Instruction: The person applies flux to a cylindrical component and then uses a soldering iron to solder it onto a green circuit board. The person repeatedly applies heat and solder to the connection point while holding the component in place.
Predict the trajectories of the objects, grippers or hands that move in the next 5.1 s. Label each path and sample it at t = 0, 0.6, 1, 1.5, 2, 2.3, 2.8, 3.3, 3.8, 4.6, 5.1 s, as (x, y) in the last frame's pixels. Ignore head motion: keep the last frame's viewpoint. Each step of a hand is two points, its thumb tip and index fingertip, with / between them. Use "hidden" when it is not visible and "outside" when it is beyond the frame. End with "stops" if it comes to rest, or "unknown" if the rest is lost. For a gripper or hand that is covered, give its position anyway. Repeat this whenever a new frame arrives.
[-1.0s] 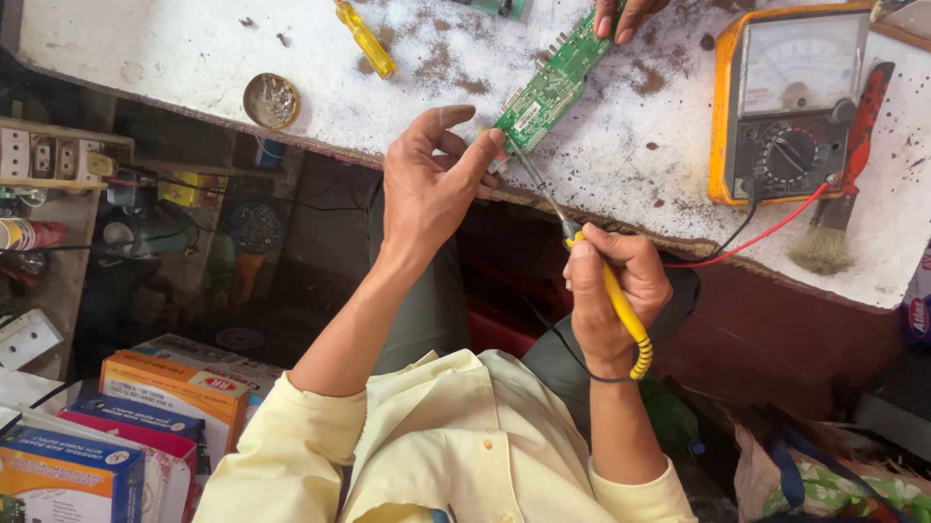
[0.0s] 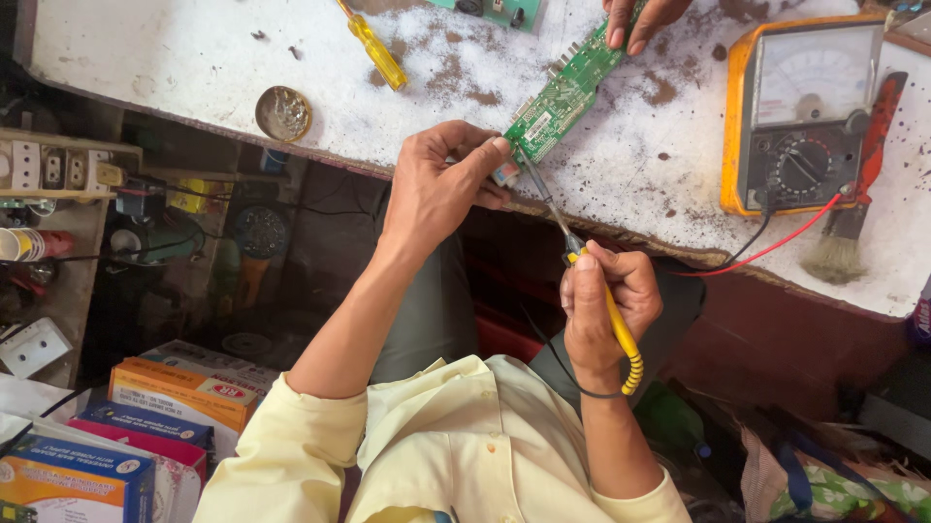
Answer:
yellow soldering iron: (579, 256) (578, 256) (569, 254) (581, 261) (628, 287) (650, 316) (668, 346) (684, 328) (692, 328) (720, 382) (740, 374)
small solder wire spool: (505, 166) (500, 167) (501, 166) (496, 169) (497, 175) (519, 206) (554, 243) (560, 239) (565, 271) (638, 397) (555, 254)
left hand: (501, 141)/(505, 147) (498, 140)/(500, 145) (498, 139)/(503, 148) (502, 145)/(500, 144) (504, 165)/(506, 147) (529, 198)/(528, 191) (556, 235)/(549, 225) (566, 244)/(554, 215) (566, 278)/(571, 242) (641, 420)/(647, 385) (566, 259)/(555, 220)
right hand: (587, 257)/(588, 259) (588, 260)/(591, 257) (575, 259)/(580, 256) (594, 265)/(596, 262) (638, 305)/(646, 290) (660, 333)/(668, 318) (681, 363)/(689, 348) (681, 366)/(672, 339) (691, 367)/(679, 333) (682, 406)/(681, 388) (723, 438)/(712, 362)

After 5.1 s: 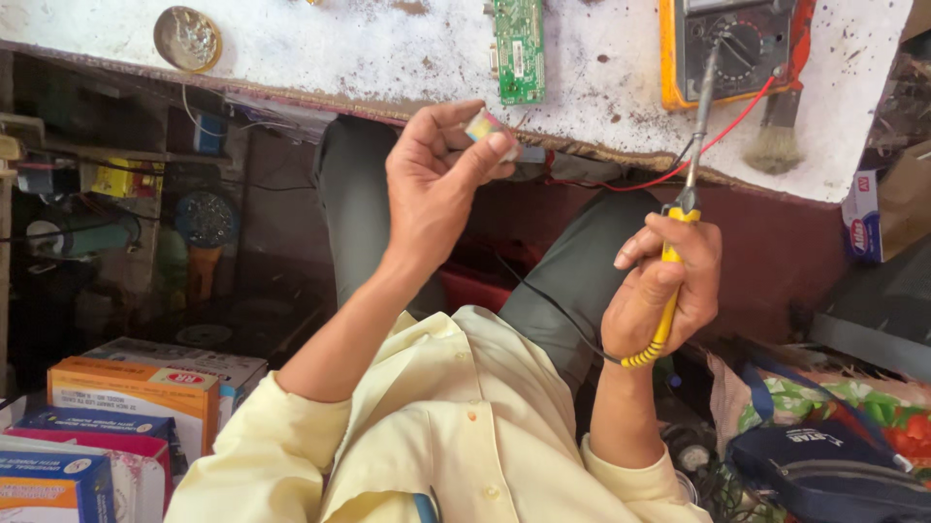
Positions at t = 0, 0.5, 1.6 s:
yellow soldering iron: (684, 215) (667, 193) (637, 171)
left hand: (502, 135)/(487, 98) (511, 125)/(487, 121) (511, 112)/(479, 124)
right hand: (672, 277)/(657, 216) (700, 218)/(690, 183) (656, 174)/(644, 164)

